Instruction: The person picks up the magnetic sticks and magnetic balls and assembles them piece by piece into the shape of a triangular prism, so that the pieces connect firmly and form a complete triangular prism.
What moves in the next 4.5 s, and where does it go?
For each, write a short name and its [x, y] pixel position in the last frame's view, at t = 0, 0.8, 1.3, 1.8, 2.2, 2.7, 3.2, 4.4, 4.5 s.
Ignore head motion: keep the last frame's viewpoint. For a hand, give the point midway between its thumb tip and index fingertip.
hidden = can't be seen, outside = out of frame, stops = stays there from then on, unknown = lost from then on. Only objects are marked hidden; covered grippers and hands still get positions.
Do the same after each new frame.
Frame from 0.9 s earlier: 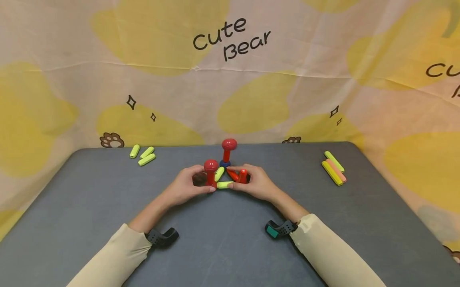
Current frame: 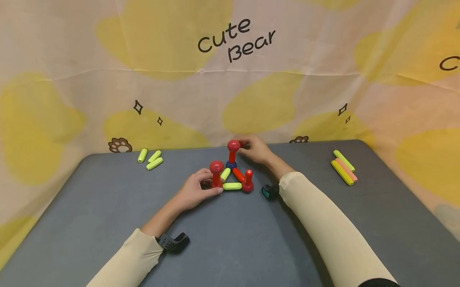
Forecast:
magnetic stick and ball frame: [232, 173] [230, 171] [231, 170] [229, 168] [226, 165] [227, 165] [227, 165] [223, 169] [223, 170]
red magnetic ball: [244, 148] [254, 153] [248, 163] [246, 161] [243, 157] [244, 157] [243, 157] hidden hidden
long yellow magnetic stick: [342, 173] [342, 173] [342, 173] [342, 173] [342, 173] [335, 174] [318, 161] [226, 165] [228, 167]
left hand: [219, 186] [217, 184] [217, 183] [216, 182] [213, 180] [213, 180] [213, 179] [209, 159] [209, 159]
right hand: [232, 146] [249, 150] [243, 163] [278, 153] [322, 155] [322, 167] [305, 155] [215, 163] [217, 164]

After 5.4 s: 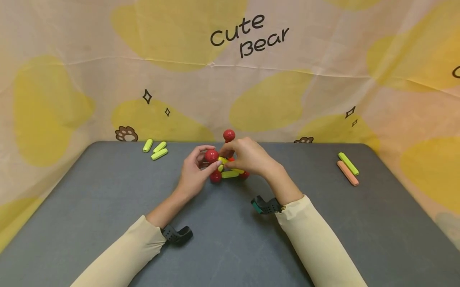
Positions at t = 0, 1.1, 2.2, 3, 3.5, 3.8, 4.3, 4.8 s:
magnetic stick and ball frame: [227, 167] [230, 160] [234, 161] [236, 161] [236, 160] [236, 160] [236, 160] [233, 163]
red magnetic ball: hidden [247, 153] [235, 135] stops
long yellow magnetic stick: [227, 163] [231, 164] [240, 154] [242, 153] [242, 153] [241, 153] [241, 153] hidden
long peach magnetic stick: [348, 173] [348, 173] [348, 173] hidden hidden [318, 162] [280, 150] [228, 143]
left hand: [215, 156] [218, 169] [217, 160] stops
right hand: [219, 163] [251, 167] [242, 173] [314, 152] [332, 160] [313, 160] [270, 150] [219, 142]

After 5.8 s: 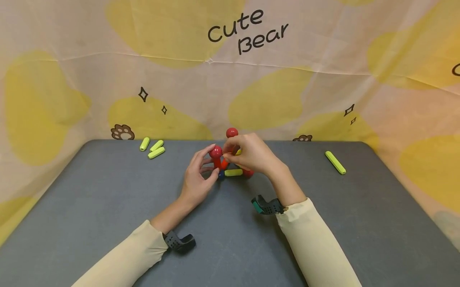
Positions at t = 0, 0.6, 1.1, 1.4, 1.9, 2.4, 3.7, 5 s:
red magnetic ball: [232, 133] [232, 133] [232, 133] [232, 133] [232, 133] [232, 133] [213, 145] [218, 149]
long yellow magnetic stick: hidden [238, 152] [239, 152] [239, 152] [239, 152] [239, 152] [225, 146] [226, 145]
long peach magnetic stick: [229, 158] [236, 162] [235, 161] [235, 162] [235, 162] [236, 162] [235, 149] [236, 148]
right hand: [221, 157] [239, 141] [241, 163] [240, 165] [240, 167] [241, 165] [239, 163] [322, 158]

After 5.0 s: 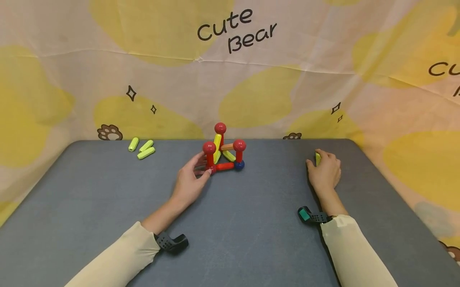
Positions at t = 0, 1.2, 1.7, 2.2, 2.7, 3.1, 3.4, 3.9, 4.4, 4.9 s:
long lime magnetic stick: [318, 159] [238, 164] [238, 168] [235, 165] [243, 167] [244, 162] [245, 162] [227, 153] [226, 161] [228, 163]
right hand: [311, 155] [243, 166] [236, 169] [226, 167] [232, 154] [233, 150] [237, 150] [220, 154] [217, 161] unknown

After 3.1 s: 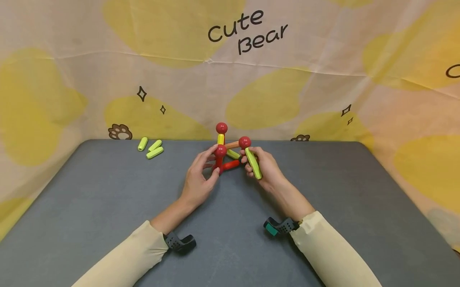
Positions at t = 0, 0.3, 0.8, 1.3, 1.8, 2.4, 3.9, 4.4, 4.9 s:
long lime magnetic stick: [253, 163] [254, 164] [235, 154] [234, 161] [236, 164] [234, 160] stops
short lime magnetic stick: [155, 152] [155, 152] [155, 152] [155, 152] [155, 152] [155, 152] [156, 152] [163, 157] [195, 140]
left hand: [216, 158] [216, 158] [214, 156] [215, 157] [215, 156] [214, 156] [158, 150] [164, 154] [195, 140]
right hand: [241, 151] [245, 152] [229, 155] [225, 162] unknown

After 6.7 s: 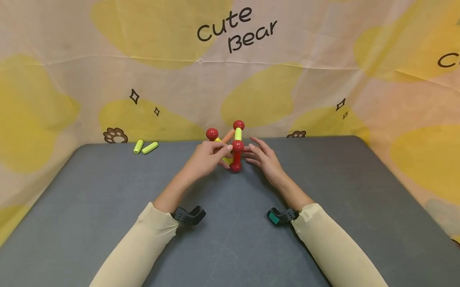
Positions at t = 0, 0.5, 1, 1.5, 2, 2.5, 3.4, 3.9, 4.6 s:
red magnetic ball: [238, 147] [242, 141] [242, 143] [241, 144] [240, 145] [238, 147] [239, 146] [242, 133] [238, 128]
long peach magnetic stick: [228, 136] [223, 136] [224, 136] [224, 137] hidden hidden hidden [219, 150] [224, 154]
long lime magnetic stick: [230, 151] [232, 143] [233, 144] [233, 145] hidden hidden hidden hidden [228, 142]
short lime magnetic stick: [238, 135] [235, 131] [236, 132] [236, 133] [234, 134] [232, 136] [230, 136] [226, 133] [225, 132]
short lime magnetic stick: [150, 147] [153, 149] [155, 150] [214, 131] [227, 143] [227, 145] [223, 146] [237, 143] [240, 138]
left hand: [231, 150] [174, 130] [156, 146] [212, 130] [228, 144] [228, 143] [221, 147] [230, 160] [139, 138]
right hand: [247, 142] [240, 141] [237, 143] [238, 144] [236, 146] [234, 148] [235, 146] [242, 139] [238, 141]

